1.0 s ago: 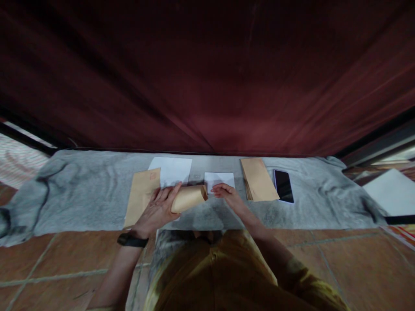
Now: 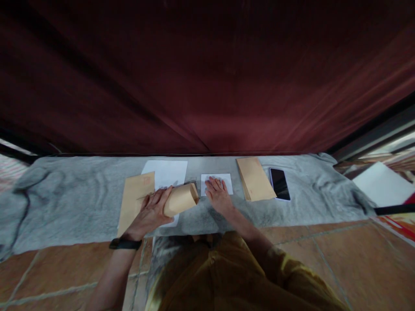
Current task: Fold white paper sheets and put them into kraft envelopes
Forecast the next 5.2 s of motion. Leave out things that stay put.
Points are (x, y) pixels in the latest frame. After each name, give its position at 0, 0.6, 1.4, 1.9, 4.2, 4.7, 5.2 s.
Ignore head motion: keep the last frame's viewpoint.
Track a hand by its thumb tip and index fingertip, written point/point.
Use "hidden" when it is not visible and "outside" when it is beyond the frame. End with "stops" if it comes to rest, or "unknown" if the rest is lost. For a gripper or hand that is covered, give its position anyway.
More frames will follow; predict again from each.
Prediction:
folded white paper: (217, 184) (215, 184) (219, 183) (214, 198) (224, 194) stops
left hand: (169, 216)/(171, 188) (169, 215)/(171, 188) (171, 218)/(172, 188) (214, 210)/(210, 190) (175, 218)/(178, 189) (176, 220)/(183, 192) (177, 217)/(181, 189)
right hand: (207, 192)/(205, 183) (223, 187)/(230, 179) (228, 186)/(228, 185) (222, 208)/(220, 206) (181, 195)/(181, 199) unknown

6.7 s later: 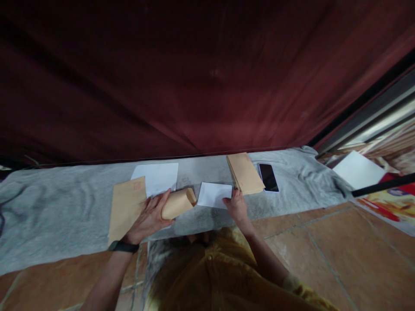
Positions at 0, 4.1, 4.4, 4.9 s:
folded white paper: (215, 195) (206, 197) (207, 201) (207, 193)
right hand: (226, 199)/(230, 194) (218, 193)/(217, 192) (217, 194)/(214, 191) (221, 186)/(220, 183)

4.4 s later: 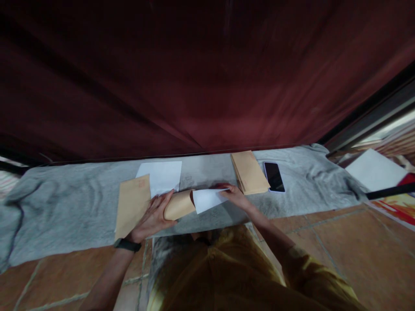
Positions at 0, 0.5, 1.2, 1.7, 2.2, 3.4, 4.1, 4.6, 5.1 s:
folded white paper: (209, 200) (210, 191) (206, 195) (201, 197) (197, 200) (201, 202) stops
left hand: (175, 220)/(173, 191) (174, 220)/(173, 191) (175, 219)/(173, 190) (175, 219)/(174, 191) (174, 220)/(173, 191) (178, 221)/(176, 193) (180, 222)/(180, 195) stops
right hand: (220, 193)/(217, 190) (224, 185)/(223, 182) (218, 196)/(206, 190) (214, 202)/(211, 198) (217, 200)/(209, 201) (213, 201)/(210, 202) (204, 207)/(201, 207) (205, 206)/(202, 206) (201, 204)/(201, 202)

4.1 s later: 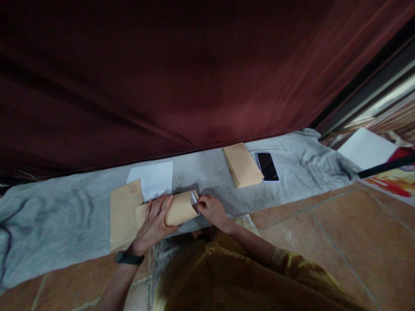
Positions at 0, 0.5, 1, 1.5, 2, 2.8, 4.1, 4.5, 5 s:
kraft envelope: (167, 212) (168, 211) (167, 207) (169, 201) (189, 172) (192, 175) (199, 181) stops
left hand: (177, 223)/(172, 197) (178, 222)/(173, 196) (176, 220)/(173, 194) (175, 213)/(176, 188) (191, 203)/(193, 202) (196, 198)/(196, 198) (195, 202)/(192, 196) (193, 199)/(196, 189) (198, 194)/(201, 184)
right hand: (199, 205)/(196, 205) (200, 205)/(197, 205) (196, 203)/(195, 201) (196, 202)/(197, 204) (202, 194)/(204, 192) (211, 194)/(211, 193) (209, 193)/(201, 186) (206, 197)/(199, 190) (207, 197)/(199, 192)

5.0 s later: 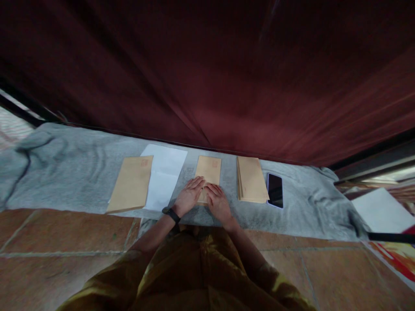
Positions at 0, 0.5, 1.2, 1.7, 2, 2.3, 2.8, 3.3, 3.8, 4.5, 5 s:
left hand: (201, 191)/(206, 183) (202, 208)/(205, 194) (201, 208)/(204, 193) (202, 194)/(207, 184) (213, 180)/(216, 172) (204, 186)/(209, 179) (195, 203)/(199, 199) (195, 198)/(200, 197) (194, 201)/(202, 197) (204, 215)/(209, 204) (197, 217)/(207, 202)
right hand: (208, 197)/(202, 188) (208, 196)/(203, 188) (202, 200)/(200, 188) (210, 201)/(207, 190) (209, 200)/(207, 190) (210, 201)/(207, 192) (208, 205)/(206, 201) (210, 201)/(208, 202) (213, 201)/(208, 199) (211, 202)/(205, 198) (200, 217)/(199, 201)

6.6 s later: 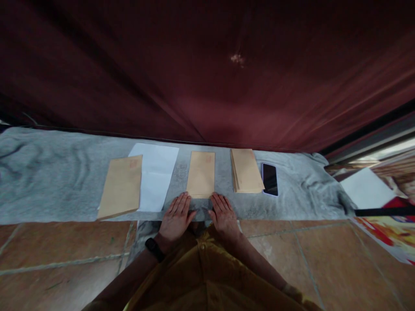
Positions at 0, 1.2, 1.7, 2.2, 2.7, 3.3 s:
kraft envelope: (201, 175) (201, 173) (209, 161) (209, 173) (206, 172) (205, 172)
left hand: (194, 212)/(192, 197) (192, 190)/(187, 183) (211, 186)/(205, 177) (203, 192)/(200, 193) (199, 191)/(194, 188) (195, 193)/(193, 187)
right hand: (211, 211)/(211, 198) (201, 210)/(202, 195) (207, 192)/(203, 185) (209, 189)/(201, 191) (214, 200)/(207, 200) (208, 208)/(206, 194)

